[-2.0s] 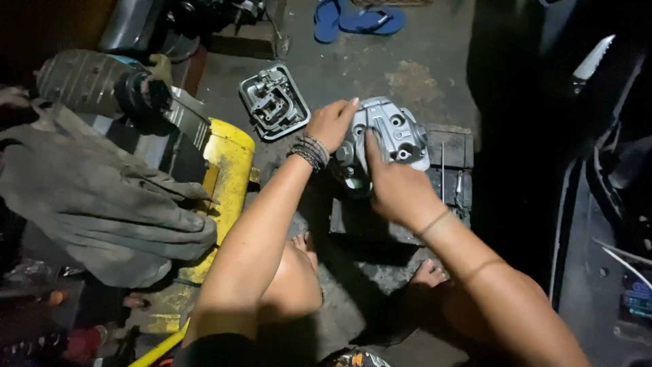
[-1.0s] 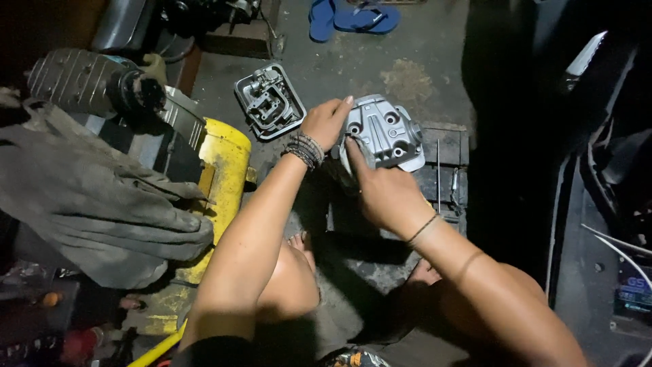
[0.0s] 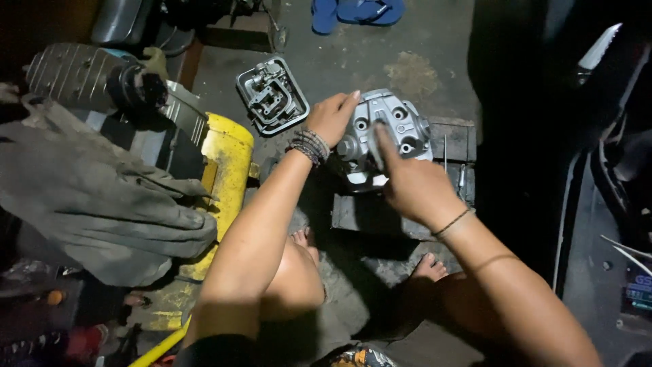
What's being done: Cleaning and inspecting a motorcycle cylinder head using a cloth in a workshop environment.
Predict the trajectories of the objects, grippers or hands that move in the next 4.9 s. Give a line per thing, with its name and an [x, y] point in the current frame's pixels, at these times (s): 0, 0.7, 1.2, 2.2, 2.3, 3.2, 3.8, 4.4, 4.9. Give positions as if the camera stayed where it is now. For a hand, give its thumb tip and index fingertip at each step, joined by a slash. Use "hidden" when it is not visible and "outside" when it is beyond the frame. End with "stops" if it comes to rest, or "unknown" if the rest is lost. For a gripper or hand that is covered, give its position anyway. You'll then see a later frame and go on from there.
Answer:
grey cleaning cloth: [379, 145] [348, 152] [347, 150] [356, 152] [358, 162] [370, 147] [372, 148] [352, 154] [383, 140]
right hand: [391, 189]/[382, 132] [355, 189]/[353, 135] [363, 192]/[357, 136] [361, 195]/[358, 138] [367, 207]/[359, 152] [378, 189]/[370, 130] [379, 190]/[376, 131] [365, 190]/[350, 142] [398, 172]/[384, 118]

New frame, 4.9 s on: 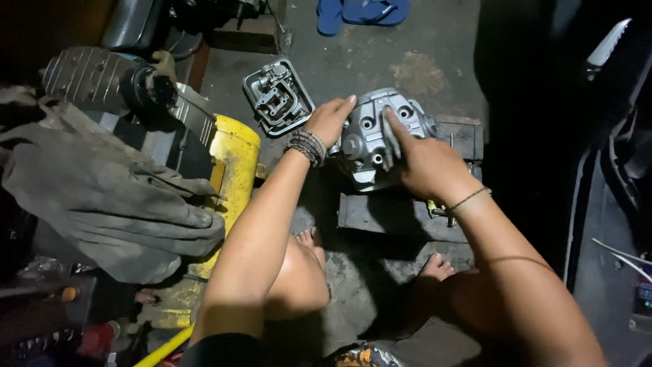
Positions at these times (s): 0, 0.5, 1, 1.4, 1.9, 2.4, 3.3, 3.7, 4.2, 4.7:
grey cleaning cloth: [390, 138] [404, 141] [455, 133] [454, 133] [428, 133] [426, 140] [416, 161] [429, 163] [469, 131] [450, 135]
left hand: [356, 96]/[350, 104] [356, 96]/[351, 105] [351, 98]/[350, 113] [369, 88]/[363, 77] [407, 117]/[404, 112] [409, 121]/[411, 106] [424, 127]/[433, 101] [412, 158]/[425, 116] [433, 145]/[449, 115] [375, 106]/[380, 84]
right hand: [405, 169]/[391, 115] [415, 178]/[417, 119] [453, 154]/[439, 122] [503, 111]/[435, 121] [452, 130]/[443, 133] [471, 114]/[458, 116] [435, 161]/[427, 126] [450, 147]/[434, 151] [487, 117]/[472, 123] [449, 131]/[456, 132]

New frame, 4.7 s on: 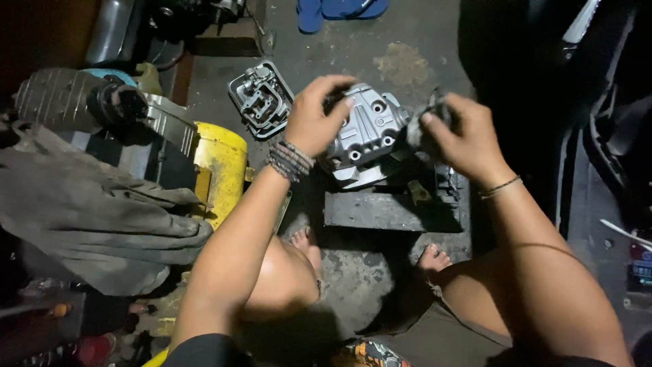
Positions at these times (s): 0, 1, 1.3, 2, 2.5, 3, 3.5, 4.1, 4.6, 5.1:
grey cleaning cloth: [428, 124] [393, 112] [402, 112] [397, 111] [422, 113] [402, 118] [386, 122] [412, 116] [402, 110] [415, 104]
left hand: [350, 103]/[353, 80] [339, 94]/[338, 98] stops
right hand: [427, 120]/[434, 121] [391, 127]/[397, 109] [400, 127]/[409, 115] [398, 124]/[405, 112] [420, 123]/[435, 129] [398, 140]/[412, 131] [384, 149]/[394, 137] [413, 132]/[423, 123] [399, 122]/[411, 124] [402, 121]/[407, 119]

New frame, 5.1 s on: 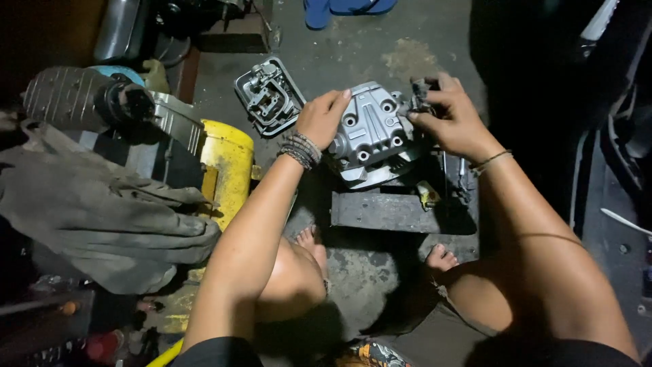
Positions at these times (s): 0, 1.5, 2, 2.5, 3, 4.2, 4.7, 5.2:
grey cleaning cloth: [423, 101] [415, 117] [401, 120] [406, 120] [417, 114] [418, 112] [417, 112] [425, 146]
right hand: [409, 119]/[415, 117] [412, 126]/[410, 125] [403, 140]/[395, 131] [405, 134]/[404, 123] [409, 124]/[419, 140] [385, 169]/[413, 133] [390, 182]/[416, 133] [398, 205]/[424, 168]

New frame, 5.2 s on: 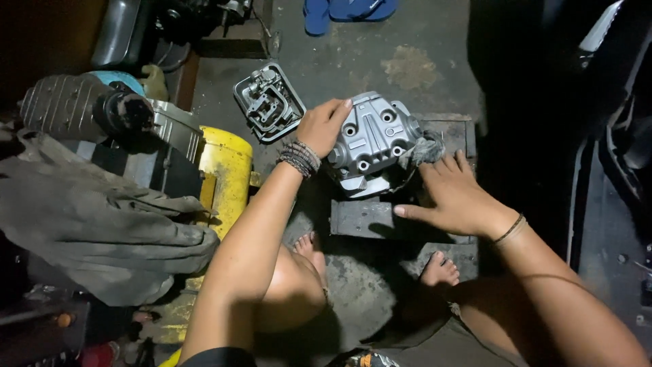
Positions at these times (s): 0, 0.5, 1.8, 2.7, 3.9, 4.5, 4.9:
grey cleaning cloth: [424, 151] [406, 126] [406, 117] [407, 117] [352, 115] [345, 122] [355, 123]
left hand: [351, 100]/[347, 107] [351, 99]/[346, 106] [340, 99]/[342, 103] [334, 103]/[334, 111] [319, 93]/[339, 96] stops
right hand: [397, 210]/[423, 173] [380, 184]/[403, 138] [384, 160]/[409, 143] [394, 162]/[410, 140] [336, 149]/[364, 131] [333, 162]/[358, 145] [350, 160]/[369, 144]

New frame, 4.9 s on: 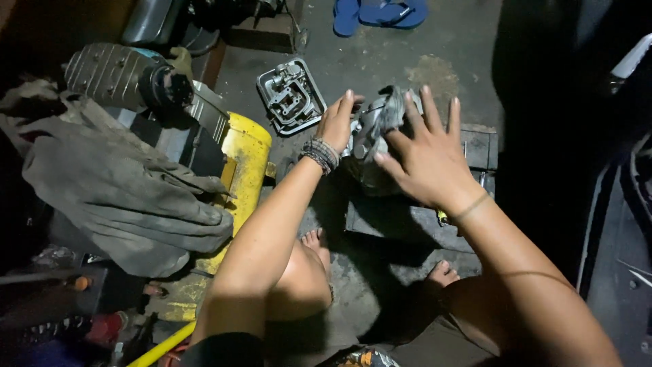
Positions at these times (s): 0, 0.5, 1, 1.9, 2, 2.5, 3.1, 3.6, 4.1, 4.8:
grey cleaning cloth: [384, 119] [401, 116] [383, 122] [371, 124] [370, 128] [402, 123] [388, 123] [384, 125] [387, 123] [419, 127]
right hand: [376, 155]/[394, 143] [374, 170]/[401, 135] [357, 184]/[375, 139] [351, 187]/[358, 146] [348, 182]/[358, 137] [392, 149]/[421, 106] [372, 155]/[407, 102] [373, 155]/[399, 101] [384, 147]/[400, 106] [449, 110]/[455, 110]

